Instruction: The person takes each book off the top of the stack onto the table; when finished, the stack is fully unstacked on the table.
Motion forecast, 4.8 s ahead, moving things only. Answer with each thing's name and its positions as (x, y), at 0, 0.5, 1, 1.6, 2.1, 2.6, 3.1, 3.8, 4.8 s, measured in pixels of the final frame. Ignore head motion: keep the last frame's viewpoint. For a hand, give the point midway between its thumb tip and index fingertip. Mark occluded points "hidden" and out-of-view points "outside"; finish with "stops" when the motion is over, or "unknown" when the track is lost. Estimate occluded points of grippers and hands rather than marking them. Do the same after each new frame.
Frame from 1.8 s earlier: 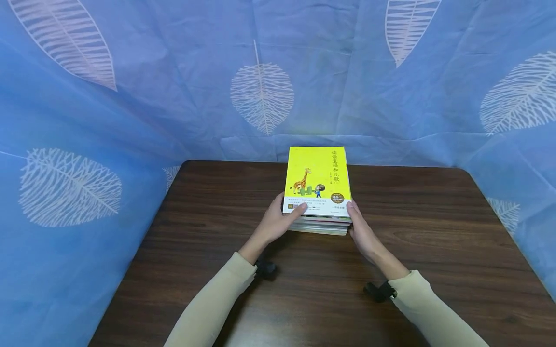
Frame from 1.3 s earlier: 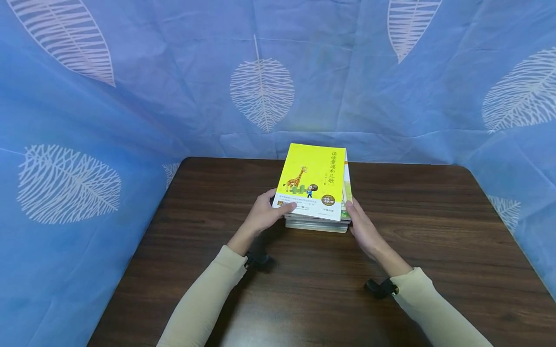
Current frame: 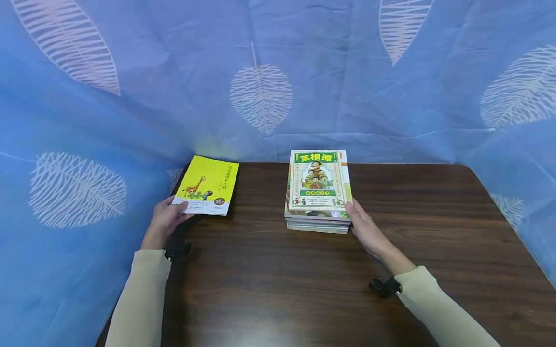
small cream book with green title banner: (316, 178) (316, 178) (316, 178) (316, 178) (316, 178) (316, 178) (309, 182) (278, 182) (257, 190)
left hand: (192, 198) (191, 204) (188, 209) (213, 196) (283, 187) (304, 189) (299, 192) (265, 192) (246, 200)

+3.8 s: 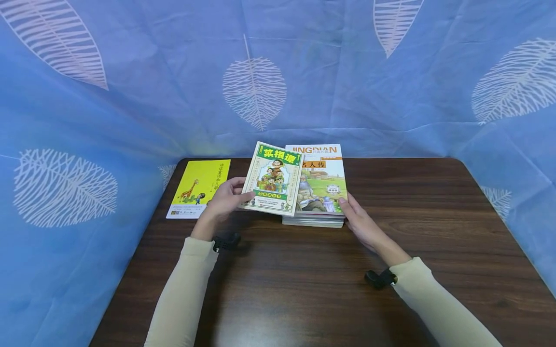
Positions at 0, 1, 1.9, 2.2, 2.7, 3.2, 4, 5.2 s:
small cream book with green title banner: (273, 177) (252, 186) stops
white and orange JINGDIAN book: (316, 177) (316, 177) (316, 177) (308, 176) (314, 178) (336, 181) (377, 190) (378, 190)
left hand: (260, 188) (241, 196) (247, 190) (275, 184) (293, 186) stops
right hand: (348, 193) (347, 192) (347, 193) (347, 193) (354, 195) (380, 198) (414, 202) (423, 206)

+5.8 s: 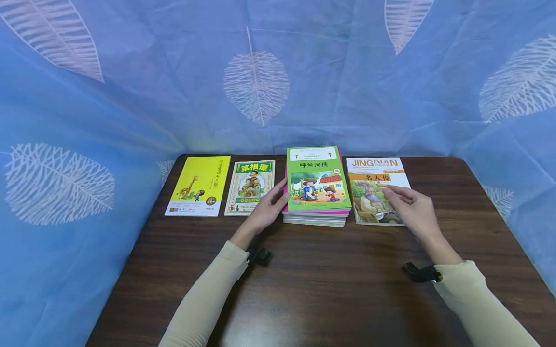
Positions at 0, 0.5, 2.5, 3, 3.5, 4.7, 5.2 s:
green book with red-roofed house (呼兰河传): (318, 177) (315, 177) hidden (454, 194) (452, 196) (456, 195) (456, 195)
right hand: (394, 189) (348, 186) unknown

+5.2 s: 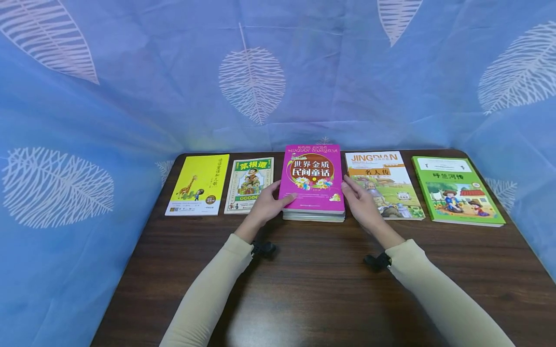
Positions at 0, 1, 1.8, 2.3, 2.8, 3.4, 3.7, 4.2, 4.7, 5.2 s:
magenta fairy tale book: (312, 176) (300, 179) (240, 205) (185, 247) (173, 263) stops
left hand: (295, 187) (281, 195) (219, 218) (161, 263) (149, 279) (147, 282) (151, 279) (210, 234) (275, 200) (300, 190)

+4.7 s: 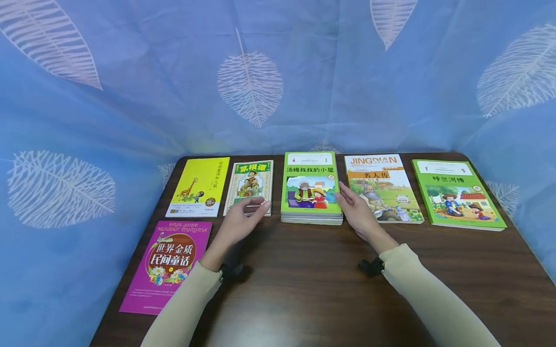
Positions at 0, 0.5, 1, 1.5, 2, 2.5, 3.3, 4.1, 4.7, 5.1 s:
green book with old man and girl (汤姆叔叔的小屋): (311, 182) (311, 182) (309, 181) (297, 188) (286, 196) (269, 216) (239, 264) stops
left hand: (273, 202) (298, 192) (299, 192) (288, 195) (274, 195) (253, 215) (223, 263) (220, 269) (221, 269) (233, 262)

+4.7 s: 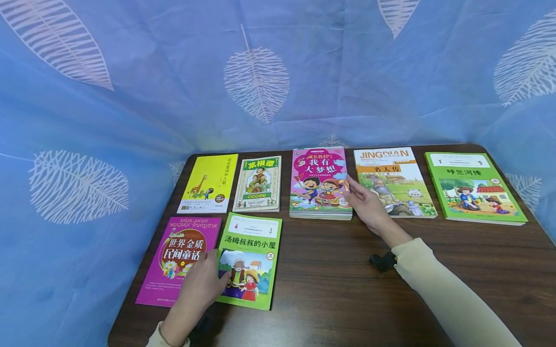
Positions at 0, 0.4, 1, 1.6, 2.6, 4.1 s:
pink book with two cartoon children: (320, 178) (320, 178) (320, 178) (320, 176) (308, 178) (305, 259)
left hand: (230, 264) (242, 258) (290, 206) (309, 187) (296, 187) (294, 253)

